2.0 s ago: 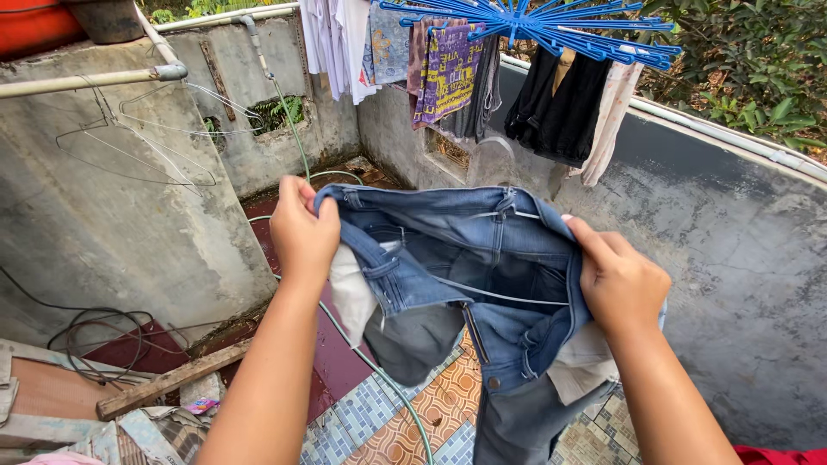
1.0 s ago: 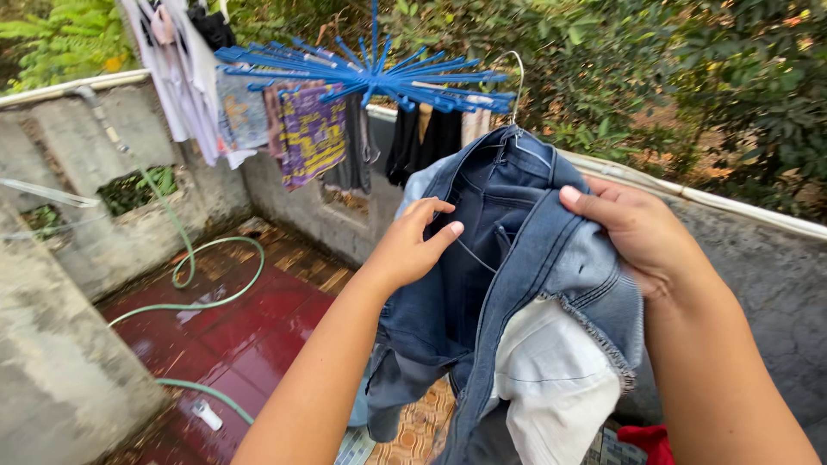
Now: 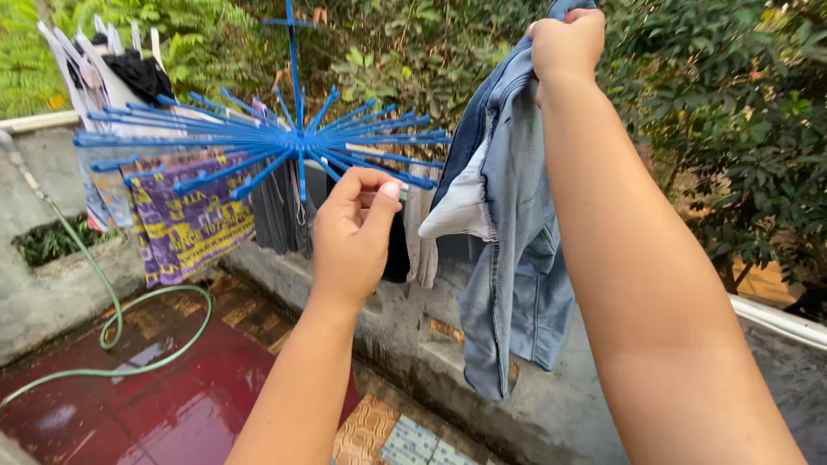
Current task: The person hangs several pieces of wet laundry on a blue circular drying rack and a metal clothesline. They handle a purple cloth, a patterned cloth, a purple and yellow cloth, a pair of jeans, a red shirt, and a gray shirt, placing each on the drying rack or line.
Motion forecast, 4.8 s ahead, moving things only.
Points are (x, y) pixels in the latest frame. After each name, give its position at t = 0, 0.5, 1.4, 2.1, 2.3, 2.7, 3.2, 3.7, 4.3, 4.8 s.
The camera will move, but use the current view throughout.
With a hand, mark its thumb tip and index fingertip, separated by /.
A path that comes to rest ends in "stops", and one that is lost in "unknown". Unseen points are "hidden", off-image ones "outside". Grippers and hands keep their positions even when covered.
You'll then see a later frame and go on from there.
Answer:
blue jeans: (510, 207) (488, 366) stops
left hand: (394, 187)/(396, 187) (482, 320)/(419, 264) outside outside outside outside outside outside outside outside
right hand: (536, 31)/(563, 20) (480, 224)/(530, 171) outside outside outside outside outside outside outside outside

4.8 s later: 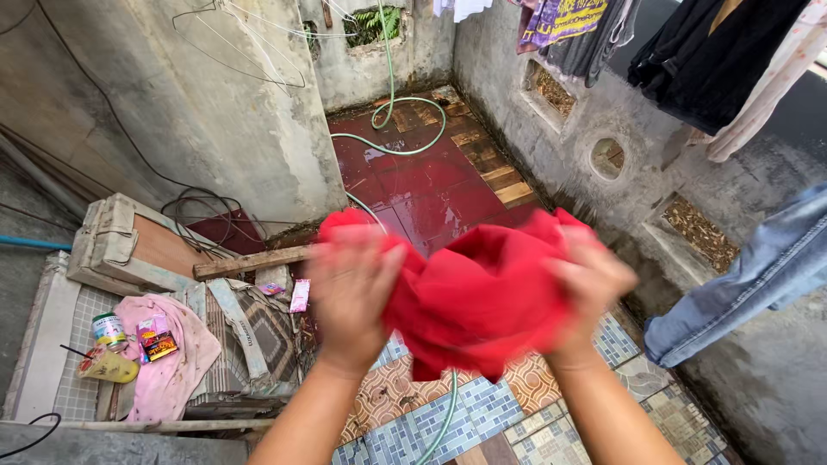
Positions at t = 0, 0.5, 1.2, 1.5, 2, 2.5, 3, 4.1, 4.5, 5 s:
red collared shirt: (472, 297) (495, 304) (429, 355) (421, 331) (412, 321) (486, 291) (486, 223) (406, 203) (322, 174) (223, 123)
left hand: (373, 285)/(390, 253) (379, 281)/(395, 249) (347, 297)/(357, 274) (355, 280)/(352, 280) (404, 218)/(429, 218) (398, 225)/(398, 227) (389, 131)/(389, 128) (289, 172)/(295, 149) (264, 133)/(257, 130) (234, 74)/(228, 73)
right hand: (527, 274)/(516, 255) (561, 269)/(568, 250) (514, 316)/(514, 292) (458, 346)/(459, 318) (440, 239)/(441, 223) (532, 187)/(529, 158) (576, 167)/(589, 148) (480, 127)/(472, 101) (392, 126)/(394, 111) (285, 50)/(287, 42)

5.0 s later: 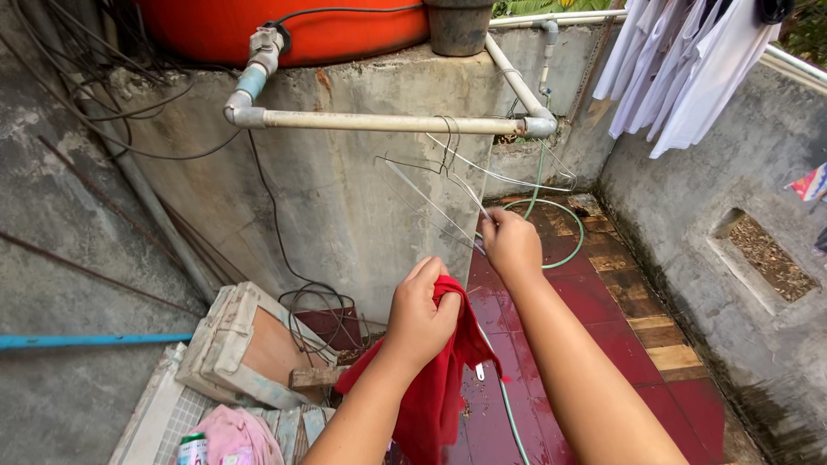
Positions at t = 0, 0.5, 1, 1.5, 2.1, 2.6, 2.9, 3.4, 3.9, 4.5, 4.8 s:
red collared shirt: (426, 381) (413, 370) (433, 374) (473, 389) outside outside outside outside outside outside outside
wire hanger: (452, 207) (478, 219) (580, 223) (686, 391) outside outside outside outside outside outside outside
left hand: (447, 291)/(440, 289) (411, 277)/(405, 278) (434, 284)/(428, 282) (505, 279)/(510, 269) (721, 412)/(747, 409) outside (737, 435)/(731, 423) (715, 452)/(710, 435) outside outside outside
right hand: (486, 221)/(488, 208) (508, 215)/(499, 216) (602, 242)/(597, 242) (743, 395)/(714, 387) outside outside outside outside outside (752, 442)/(722, 419) (723, 430)/(691, 404)

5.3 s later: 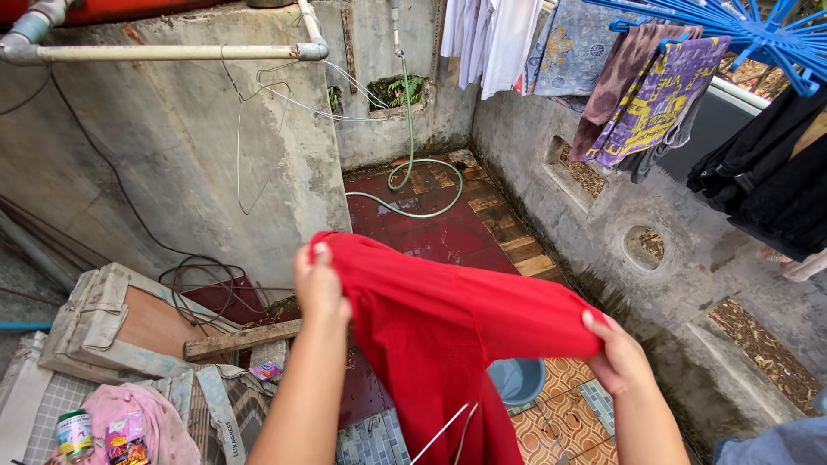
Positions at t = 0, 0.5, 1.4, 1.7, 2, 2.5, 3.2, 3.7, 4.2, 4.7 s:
red collared shirt: (433, 329) (451, 343) (431, 328) (491, 344) (496, 355) (464, 352) (458, 332) (458, 357) (420, 309) (417, 303)
wire hanger: (450, 429) (450, 429) (450, 429) (450, 429) (450, 429) (450, 429) (450, 429) (450, 429) outside (478, 320)
left hand: (321, 244)/(325, 239) (489, 263)/(496, 256) (350, 279)/(344, 255) (478, 276)/(503, 283) (488, 267)/(481, 266) (478, 265)/(509, 282) (420, 264)/(457, 266) (362, 246)/(360, 256) (442, 217)/(442, 223) (417, 196)/(427, 201)
right hand: (590, 314)/(581, 306) (445, 320)/(443, 281) (508, 289)/(535, 285) (538, 290)/(539, 275) (557, 323)/(568, 312) (466, 345)/(455, 324) (454, 266)/(439, 256) (644, 269)/(669, 248) outside (521, 346)/(514, 338)

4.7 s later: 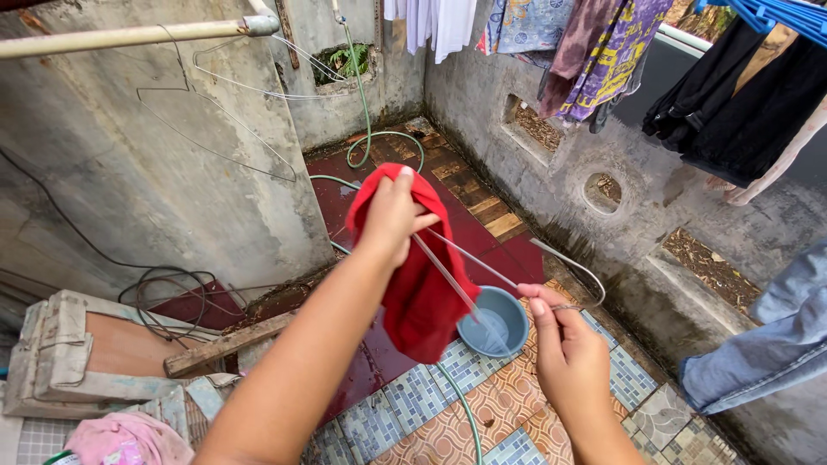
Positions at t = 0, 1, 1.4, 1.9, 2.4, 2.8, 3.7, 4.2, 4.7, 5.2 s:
red collared shirt: (420, 278) (455, 366) (488, 398) (609, 442) outside outside outside outside outside outside
wire hanger: (498, 284) (597, 326) outside outside outside outside outside outside outside outside
left hand: (407, 169)/(416, 174) (509, 286)/(505, 284) (554, 324)/(551, 320) (632, 358)/(620, 350) outside/(790, 455) outside outside outside (729, 439)/(694, 425) (753, 437)/(732, 422)
right hand: (533, 305)/(524, 298) (626, 346)/(630, 331) (581, 401)/(590, 374) (797, 427)/(785, 415) outside outside outside outside (819, 424)/(807, 410) outside

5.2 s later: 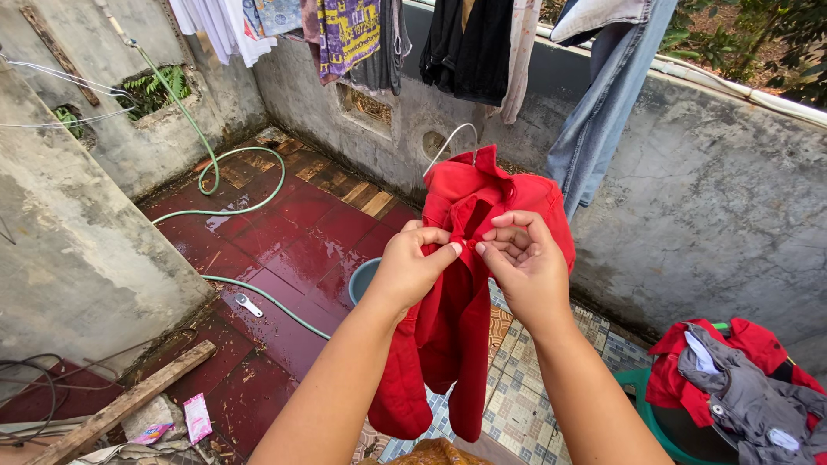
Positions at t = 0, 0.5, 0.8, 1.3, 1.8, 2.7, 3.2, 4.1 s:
red collared shirt: (459, 284) (491, 302) (509, 313) (569, 279) (597, 254) outside (742, 14) (775, 101)
wire hanger: (473, 158) (554, 178) (581, 181) (636, 146) (720, 107) hidden hidden hidden
left hand: (458, 249)/(454, 248) (519, 263)/(501, 260) (540, 268)/(523, 267) (559, 235)/(552, 227) (601, 123)/(596, 112) outside outside outside/(820, 288)
right hand: (485, 249)/(498, 226) (526, 277)/(539, 247) (548, 271)/(567, 262) (643, 245)/(705, 212) (799, 199)/(797, 193) outside outside outside

